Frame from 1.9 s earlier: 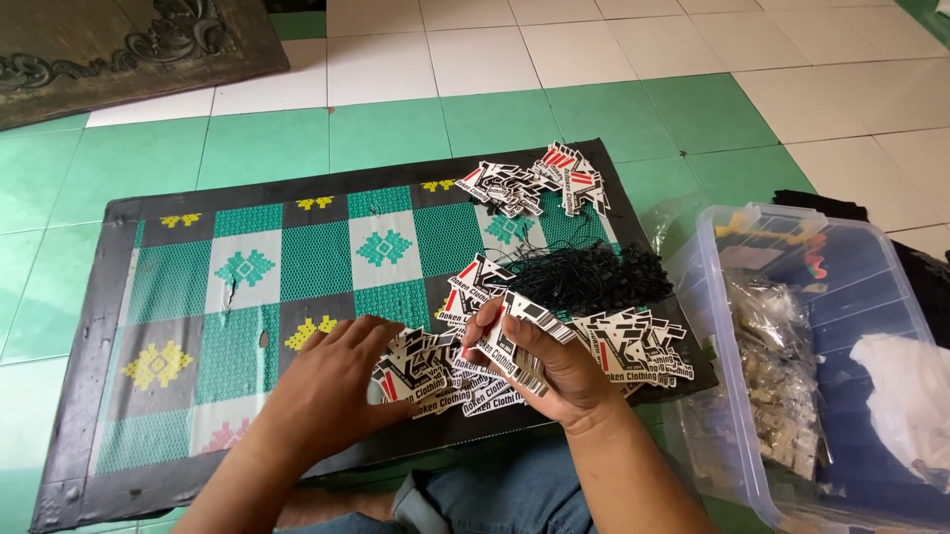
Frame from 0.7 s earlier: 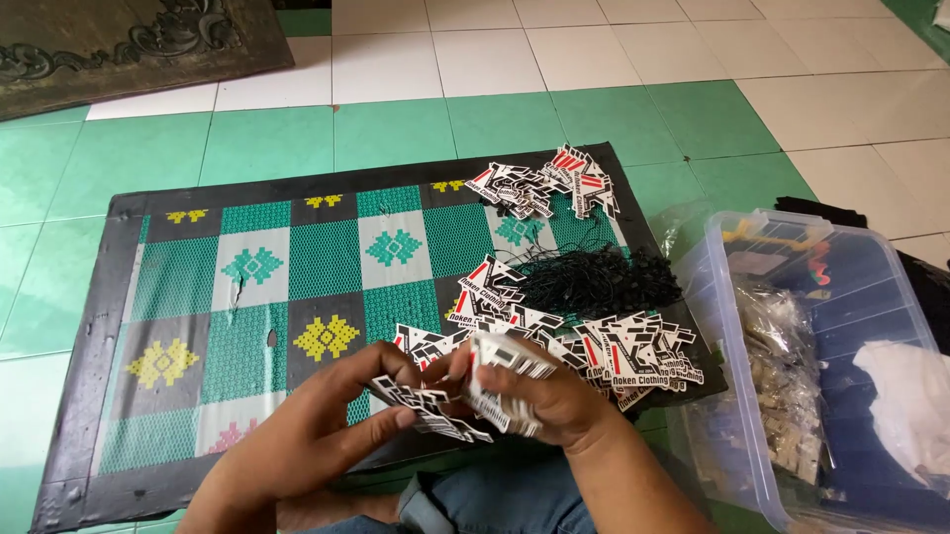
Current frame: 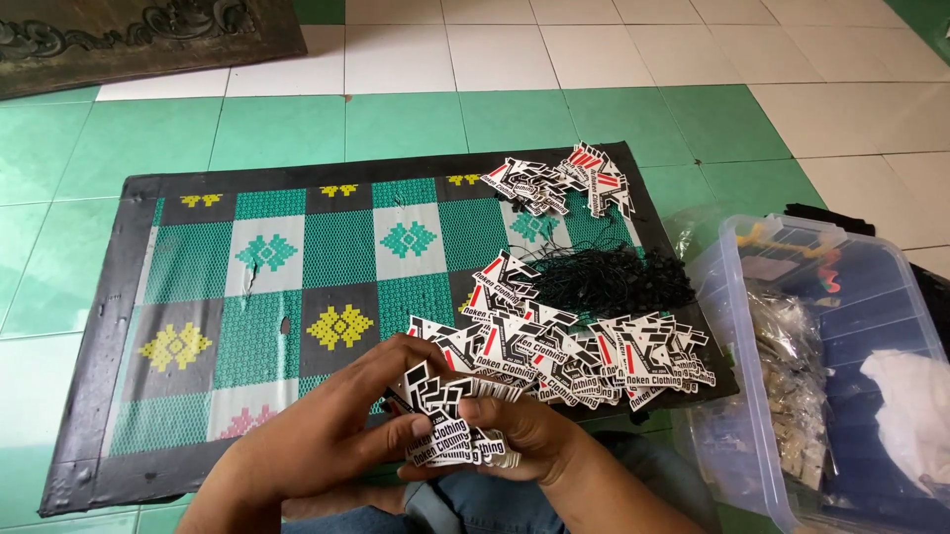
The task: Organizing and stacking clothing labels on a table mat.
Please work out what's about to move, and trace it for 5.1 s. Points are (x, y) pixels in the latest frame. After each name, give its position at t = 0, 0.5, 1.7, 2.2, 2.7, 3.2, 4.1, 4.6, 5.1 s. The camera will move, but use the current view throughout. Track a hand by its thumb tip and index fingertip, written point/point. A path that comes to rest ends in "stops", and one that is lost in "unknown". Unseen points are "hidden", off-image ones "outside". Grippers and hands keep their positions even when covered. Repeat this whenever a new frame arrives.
thick stack of clothing labels: (490, 423) (466, 401) (458, 434) (582, 321) (569, 326) (561, 326) (537, 346) (487, 409) (466, 413)
small bunch of clothing labels: (442, 344) (442, 344) (442, 344) (455, 365) (457, 376) (455, 379) (423, 372) (445, 415) hidden
left hand: (426, 421)/(451, 371) (441, 416)/(451, 340) (447, 454)/(468, 396) (480, 407)/(451, 313) (463, 416)/(463, 337) (459, 420)/(448, 349) (411, 398)/(405, 373) (444, 441)/(446, 386) (437, 429)/(457, 341)
right hand: (460, 406)/(416, 372) (450, 384)/(422, 366) (425, 422)/(415, 395) (574, 302)/(548, 288) (557, 305)/(532, 290) (547, 310)/(521, 295) (503, 333)/(484, 320) (464, 415)/(416, 383) (459, 405)/(423, 386)

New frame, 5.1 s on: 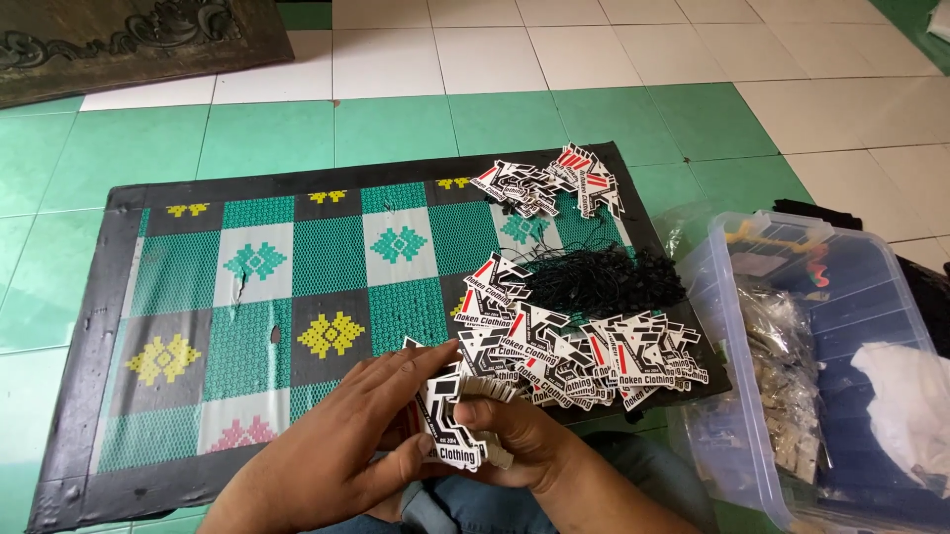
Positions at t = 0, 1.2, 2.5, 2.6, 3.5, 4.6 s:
thick stack of clothing labels: (460, 420) (463, 433) (568, 316) (565, 317) (484, 405) (461, 435)
few clothing labels: (416, 347) (416, 347) (414, 375) (413, 376) (458, 400) hidden
left hand: (431, 438)/(449, 347) (433, 456)/(460, 374) (391, 407)/(409, 347) (388, 404)/(411, 343) (449, 405)/(482, 362) (454, 427)/(474, 389)
right hand: (453, 411)/(417, 393) (434, 428)/(416, 368) (564, 294)/(533, 282) (559, 297)/(528, 284) (467, 399)/(434, 354) (427, 428)/(410, 384)

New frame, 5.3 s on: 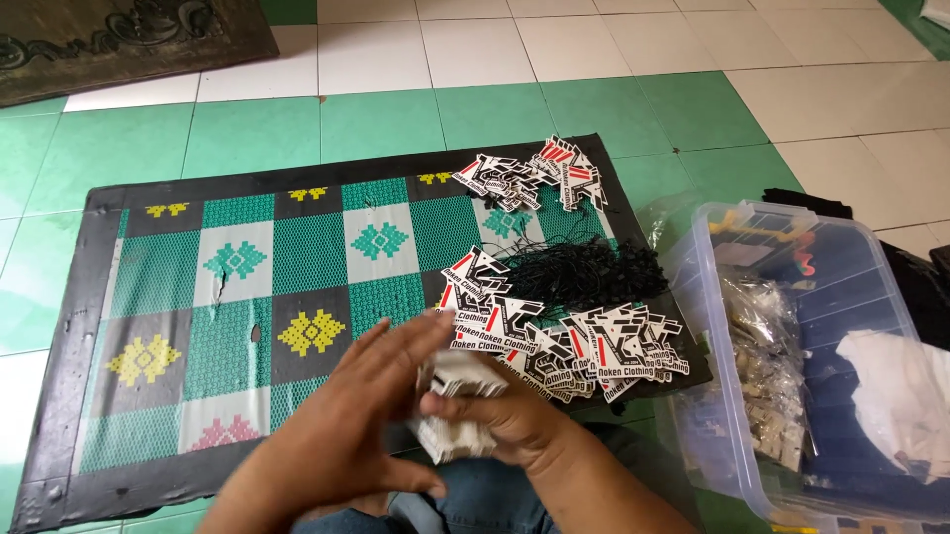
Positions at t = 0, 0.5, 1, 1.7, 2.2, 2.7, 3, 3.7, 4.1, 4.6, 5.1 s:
thick stack of clothing labels: (460, 403) (612, 300) (605, 299) (602, 295) (579, 307) (536, 335) (531, 342) (483, 374) (468, 365) (450, 368) (447, 365)
fanned bunch of clothing labels: (471, 286) (479, 286) (467, 311) (477, 322) (430, 331) (380, 336) (367, 318) (425, 342) (408, 346) (387, 347) (389, 329)
left hand: (452, 504)/(454, 328) (455, 307)/(479, 259) (436, 349)/(465, 271) (476, 349)/(463, 289) (412, 346)/(419, 319) (362, 340)/(379, 311) (358, 321)/(351, 316) (419, 340)/(431, 309) (404, 344)/(422, 292) (395, 335)/(414, 294) (395, 320)/(411, 277)
right hand: (425, 405)/(412, 371) (612, 282)/(570, 257) (602, 279)/(563, 255) (597, 277)/(562, 254) (566, 292)/(538, 268) (504, 335)/(488, 305) (498, 342)/(476, 317) (463, 356)/(427, 319) (456, 338)/(424, 321) (442, 352)/(400, 338) (445, 346)/(407, 330)

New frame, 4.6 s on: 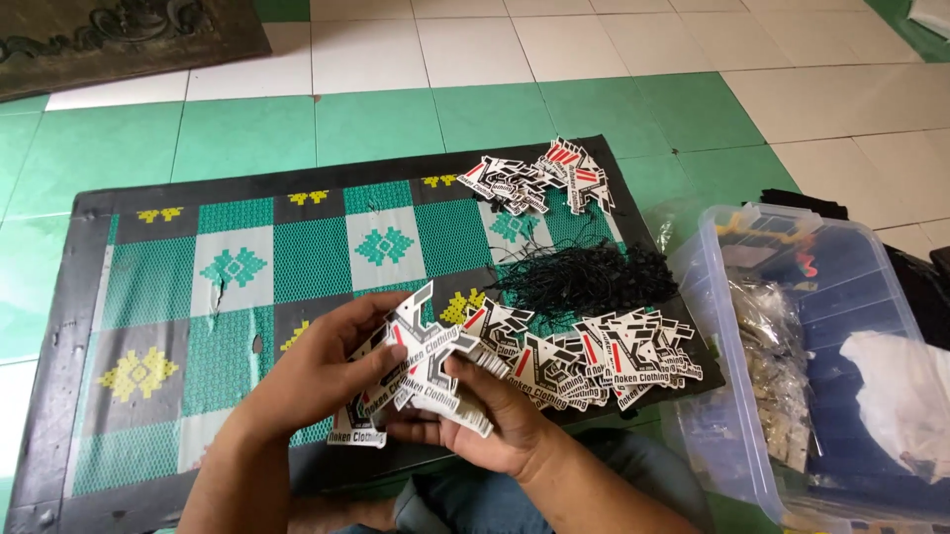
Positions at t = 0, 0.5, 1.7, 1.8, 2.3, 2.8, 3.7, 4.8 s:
fanned bunch of clothing labels: (393, 360) (394, 342) (403, 364) (399, 367) (396, 368) (396, 397) (398, 418) (402, 402)
left hand: (401, 347)/(419, 303) (399, 331)/(415, 285) (408, 349)/(423, 317) (402, 350)/(420, 320) (392, 359)/(412, 311) (395, 368)/(420, 306) (411, 369)/(429, 322) (416, 364)/(438, 336)
right hand: (450, 364)/(404, 348) (454, 359)/(411, 340) (457, 365)/(427, 327) (456, 368)/(430, 329) (469, 361)/(429, 326) (447, 370)/(411, 345) (438, 380)/(422, 346) (450, 361)/(424, 343)

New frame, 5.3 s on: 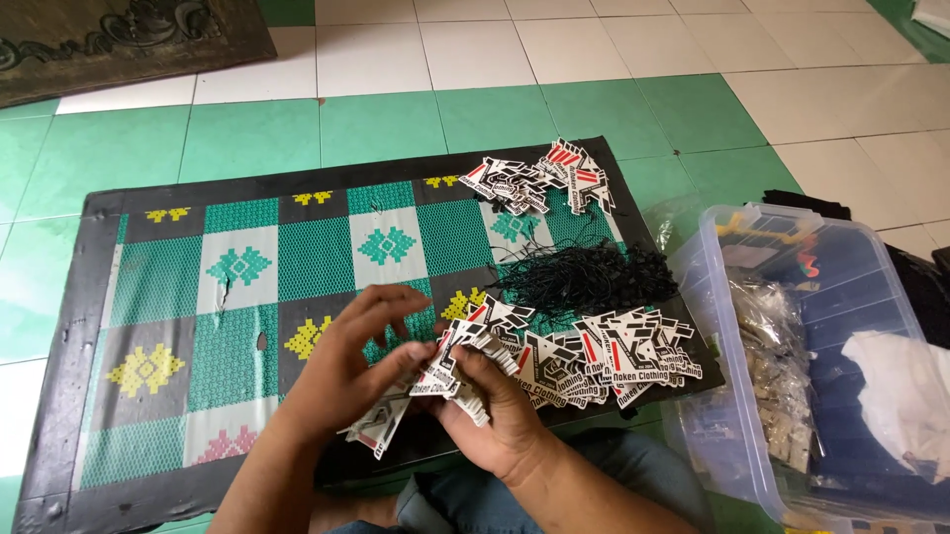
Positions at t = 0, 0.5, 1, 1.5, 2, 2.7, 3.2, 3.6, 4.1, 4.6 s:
thick stack of clothing labels: (465, 371) (453, 394) (452, 417) (456, 416) (482, 370) (478, 388) (471, 384) (468, 381) (476, 374) (469, 371)
loose printed clothing labels: (377, 423) (377, 423) (377, 418) (376, 416) (376, 414) (379, 425) (379, 425) (379, 425) (375, 410) (368, 398)
left hand: (426, 349)/(430, 303) (434, 432)/(462, 352) (457, 430)/(465, 384) (445, 449)/(478, 354) (375, 420)/(374, 380) (413, 343)/(402, 350) (445, 357)/(439, 354) (411, 365)/(424, 351) (357, 435)/(366, 408) (360, 432)/(355, 384)
right hand: (458, 354)/(440, 327) (441, 385)/(427, 357) (432, 409)/(423, 369) (436, 412)/(424, 366) (472, 354)/(449, 337) (476, 375)/(423, 323) (462, 372)/(441, 341) (461, 365)/(442, 348) (471, 353)/(446, 337) (461, 360)/(442, 343)

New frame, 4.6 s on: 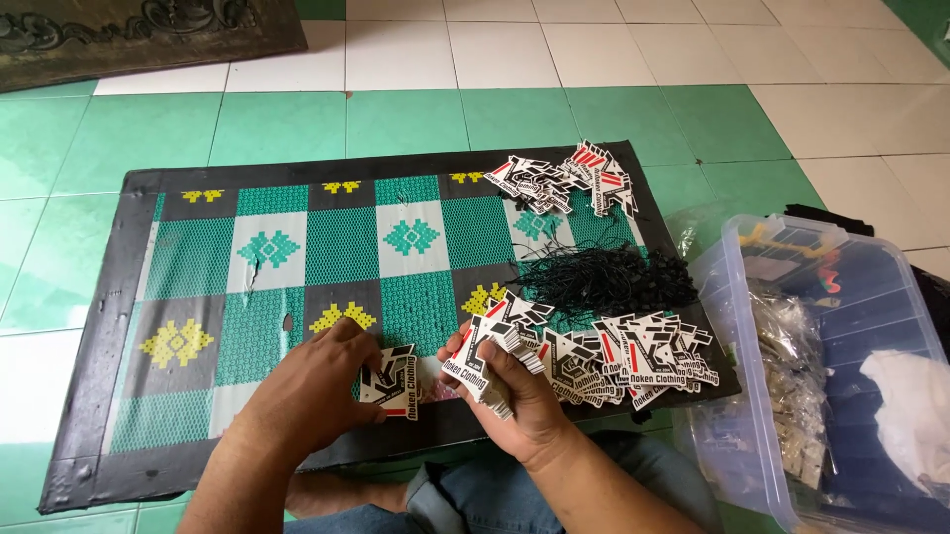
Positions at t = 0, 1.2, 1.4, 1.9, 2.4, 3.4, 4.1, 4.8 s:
thick stack of clothing labels: (491, 360) (454, 410) (456, 406) (472, 381) (460, 395) (468, 419) (481, 413) (445, 394)
loose printed clothing labels: (390, 383) (389, 378) (389, 378) (384, 374) (441, 379) hidden hidden hidden
left hand: (379, 416)/(376, 368) (429, 394)/(431, 373) (433, 392)/(432, 374) (377, 406)/(369, 346) (422, 367)/(422, 352) (483, 460)/(491, 376) (488, 449)/(493, 372) (449, 434)/(450, 358)
right hand: (485, 349)/(465, 332) (445, 401)/(418, 379) (443, 394)/(427, 366) (469, 366)/(446, 348) (460, 380)/(431, 352) (460, 407)/(441, 385) (464, 399)/(457, 383) (455, 381)/(440, 362)

